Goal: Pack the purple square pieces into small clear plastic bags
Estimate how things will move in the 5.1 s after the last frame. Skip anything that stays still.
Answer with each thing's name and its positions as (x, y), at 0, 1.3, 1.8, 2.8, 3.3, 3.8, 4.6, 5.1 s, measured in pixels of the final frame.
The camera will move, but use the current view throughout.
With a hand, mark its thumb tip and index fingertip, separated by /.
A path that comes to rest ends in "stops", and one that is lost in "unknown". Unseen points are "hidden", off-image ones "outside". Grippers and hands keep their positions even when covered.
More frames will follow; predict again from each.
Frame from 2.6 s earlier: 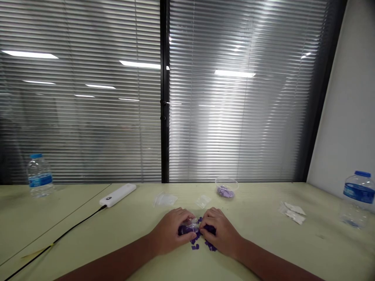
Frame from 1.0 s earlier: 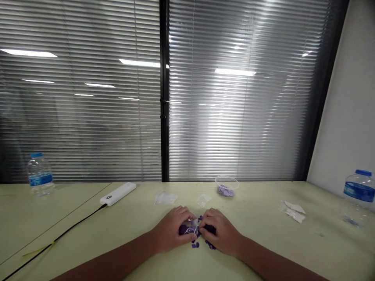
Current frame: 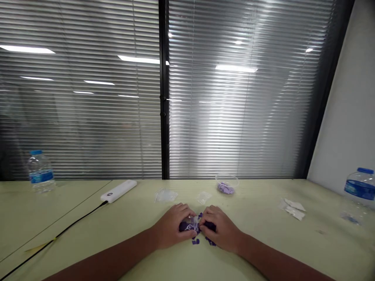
left hand: (196, 234)/(195, 222) (195, 235)/(195, 222) (196, 235)/(195, 222) (197, 236)/(196, 221) (197, 235)/(197, 221) (197, 235)/(196, 221) (196, 235)/(195, 222) (193, 225)/(193, 217)
right hand: (202, 227)/(201, 230) (202, 228)/(202, 230) (202, 227)/(201, 229) (202, 227)/(202, 230) (202, 227)/(201, 230) (202, 227)/(202, 230) (205, 224)/(202, 227) (211, 223)/(201, 218)

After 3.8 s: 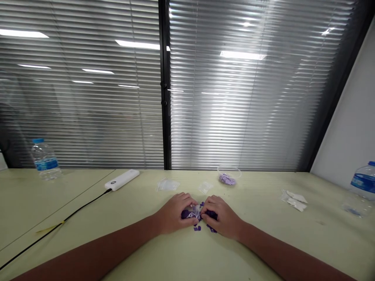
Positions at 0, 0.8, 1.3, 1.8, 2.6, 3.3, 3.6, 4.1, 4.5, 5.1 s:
left hand: (199, 222)/(197, 209) (197, 222)/(197, 210) (194, 213)/(195, 206) (197, 220)/(196, 209) (197, 220)/(196, 209) (196, 221)/(197, 210) (196, 222)/(197, 210) (198, 224)/(197, 212) (201, 230)/(198, 216) (200, 229)/(199, 214)
right hand: (203, 215)/(203, 218) (206, 212)/(203, 215) (212, 212)/(203, 207) (210, 208)/(208, 208) (208, 211)/(207, 212) (205, 216)/(205, 217) (205, 214)/(205, 217) (206, 213)/(202, 216) (203, 217)/(197, 221) (202, 214)/(207, 217)

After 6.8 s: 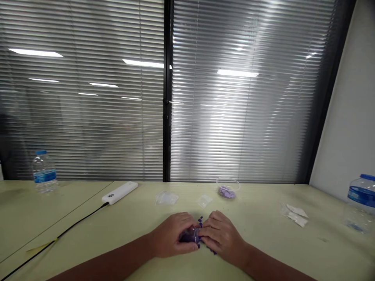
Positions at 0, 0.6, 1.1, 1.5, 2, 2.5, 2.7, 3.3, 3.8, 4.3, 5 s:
small clear plastic bag: (190, 234) (191, 225) (189, 223) (189, 224) (191, 231) (191, 232) (192, 231) (190, 224) (190, 224) (186, 210) (189, 216)
left hand: (200, 250)/(198, 234) (197, 235)/(196, 222) (194, 228)/(193, 219) (195, 232)/(194, 222) (199, 246)/(198, 229) (199, 248)/(199, 230) (199, 247)/(199, 229) (195, 230)/(196, 218) (197, 232)/(197, 219) (188, 207)/(191, 204) (191, 219)/(190, 214)
right hand: (201, 236)/(197, 237) (204, 227)/(203, 223) (207, 240)/(203, 237) (204, 230)/(202, 236) (202, 230)/(200, 233) (202, 232)/(200, 235) (201, 233)/(200, 234) (207, 237)/(205, 230) (210, 236)/(203, 236) (210, 226)/(203, 229) (203, 236)/(201, 240)

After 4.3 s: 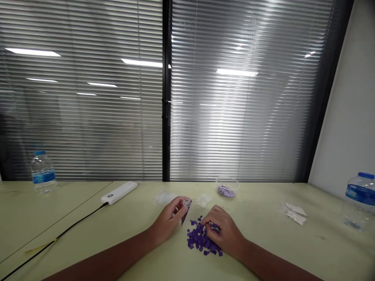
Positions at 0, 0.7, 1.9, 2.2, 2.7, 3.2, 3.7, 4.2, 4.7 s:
small clear plastic bag: (185, 209) (188, 215) (192, 231) (192, 225) (189, 213) (192, 219) stops
left hand: (188, 206)/(191, 203) (190, 218)/(190, 213) (196, 243)/(197, 229) (196, 232)/(195, 223) (191, 214)/(192, 209) (193, 226)/(196, 213) stops
right hand: (209, 225)/(203, 228) (203, 235)/(201, 239) (202, 228)/(199, 223) (207, 223)/(201, 223) (199, 243)/(198, 236) (205, 219)/(203, 222) (211, 211)/(207, 213) (208, 214)/(219, 229) (209, 218)/(214, 234)

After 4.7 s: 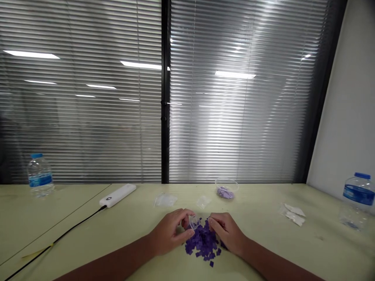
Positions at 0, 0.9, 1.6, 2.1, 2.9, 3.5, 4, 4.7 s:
left hand: (193, 231)/(196, 218) (193, 232)/(196, 219) (196, 241)/(196, 228) (195, 241)/(195, 229) (188, 218)/(189, 216) (193, 231)/(194, 221) (195, 238)/(195, 225) (197, 242)/(200, 221)
right hand: (208, 220)/(214, 236) (213, 234)/(207, 231) (209, 232)/(200, 229) (205, 226)/(203, 229) (207, 227)/(201, 221) (202, 236)/(193, 221) (204, 229)/(198, 229) (204, 231)/(199, 234)

